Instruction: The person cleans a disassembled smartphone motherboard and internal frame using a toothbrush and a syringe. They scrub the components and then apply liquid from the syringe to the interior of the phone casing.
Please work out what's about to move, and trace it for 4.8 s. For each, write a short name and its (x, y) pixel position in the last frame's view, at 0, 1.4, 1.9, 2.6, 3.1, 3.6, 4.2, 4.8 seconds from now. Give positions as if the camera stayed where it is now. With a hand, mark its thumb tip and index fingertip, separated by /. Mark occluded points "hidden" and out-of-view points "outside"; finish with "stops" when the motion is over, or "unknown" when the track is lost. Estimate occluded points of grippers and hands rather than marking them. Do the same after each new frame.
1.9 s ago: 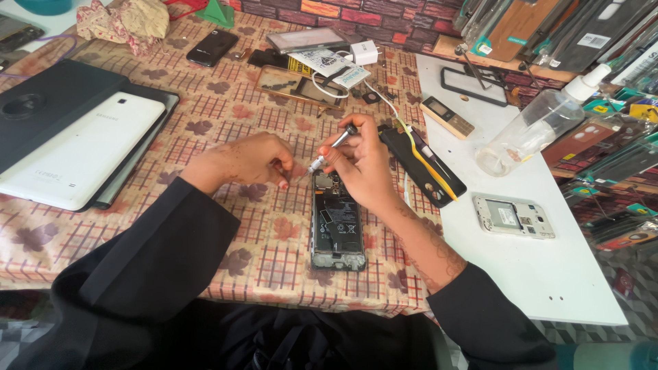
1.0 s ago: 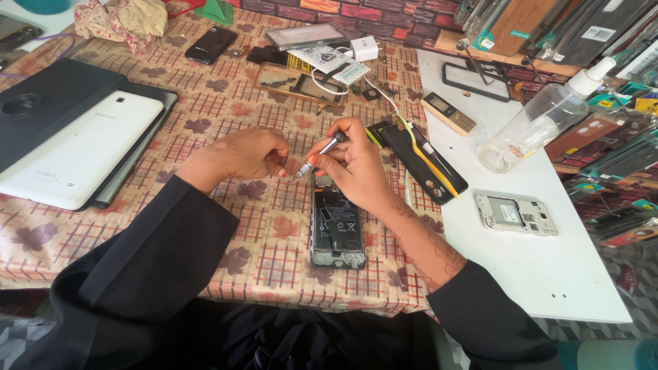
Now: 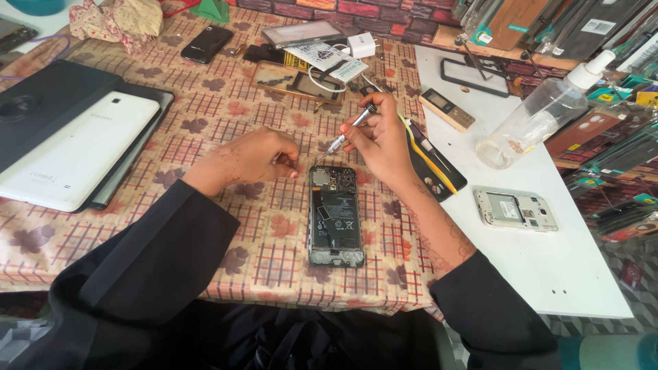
silver precision screwdriver: (351, 128) (378, 128) (378, 128) (367, 129) (370, 141) (365, 138) (361, 138) (359, 135)
left hand: (291, 177)/(290, 168) (333, 215)/(343, 175) stops
right hand: (344, 125)/(363, 106) (374, 124)/(382, 104) (375, 124)/(383, 105) (363, 133)/(381, 97) (363, 150)/(388, 113) (357, 156)/(381, 114) (351, 152)/(379, 112) (355, 144)/(371, 106)

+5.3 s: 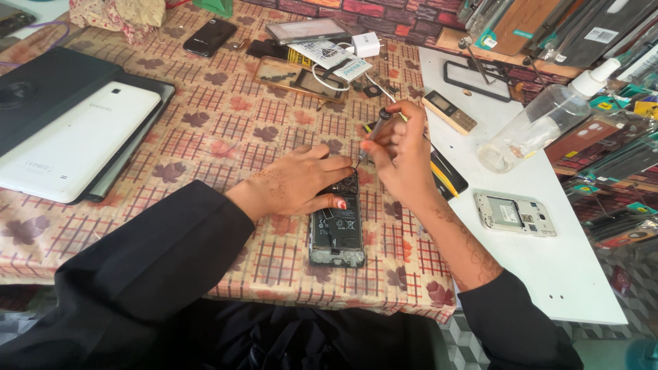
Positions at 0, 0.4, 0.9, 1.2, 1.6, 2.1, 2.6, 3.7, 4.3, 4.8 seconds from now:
left hand: (340, 209)/(349, 171) (342, 210)/(349, 172) (343, 208)/(349, 173) (340, 204)/(350, 173) (342, 205)/(350, 173) (343, 208)/(348, 175) (333, 188)/(343, 160) (275, 163)/(285, 150) (277, 168)/(283, 158) (317, 175)/(316, 170)
right hand: (366, 142)/(388, 108) (365, 141)/(380, 107) (356, 154)/(369, 119) (363, 146)/(384, 111) (364, 146)/(390, 113) (358, 153)/(383, 120) (361, 149)/(389, 126) (370, 137)/(397, 124) (378, 137)/(399, 113) (371, 136)/(404, 117)

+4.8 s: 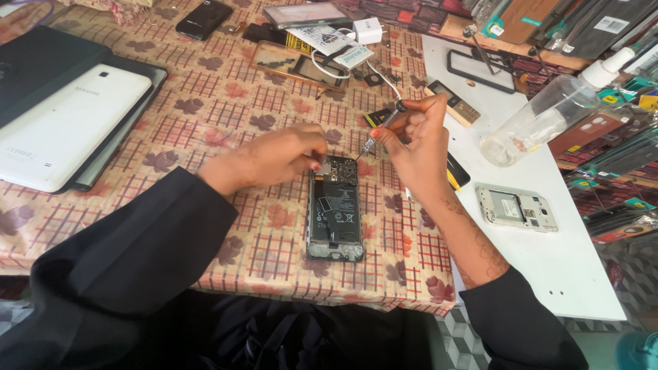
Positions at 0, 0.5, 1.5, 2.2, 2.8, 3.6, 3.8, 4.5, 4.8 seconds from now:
silver precision screwdriver: (382, 127) (381, 120) (361, 145) (387, 132) (383, 136) stops
left hand: (317, 167)/(316, 162) (337, 198)/(342, 188) (321, 199)/(318, 177) (334, 209)/(346, 182) stops
right hand: (374, 127)/(410, 107) (374, 133)/(404, 92) (359, 158)/(380, 111) (385, 143)/(408, 102) stops

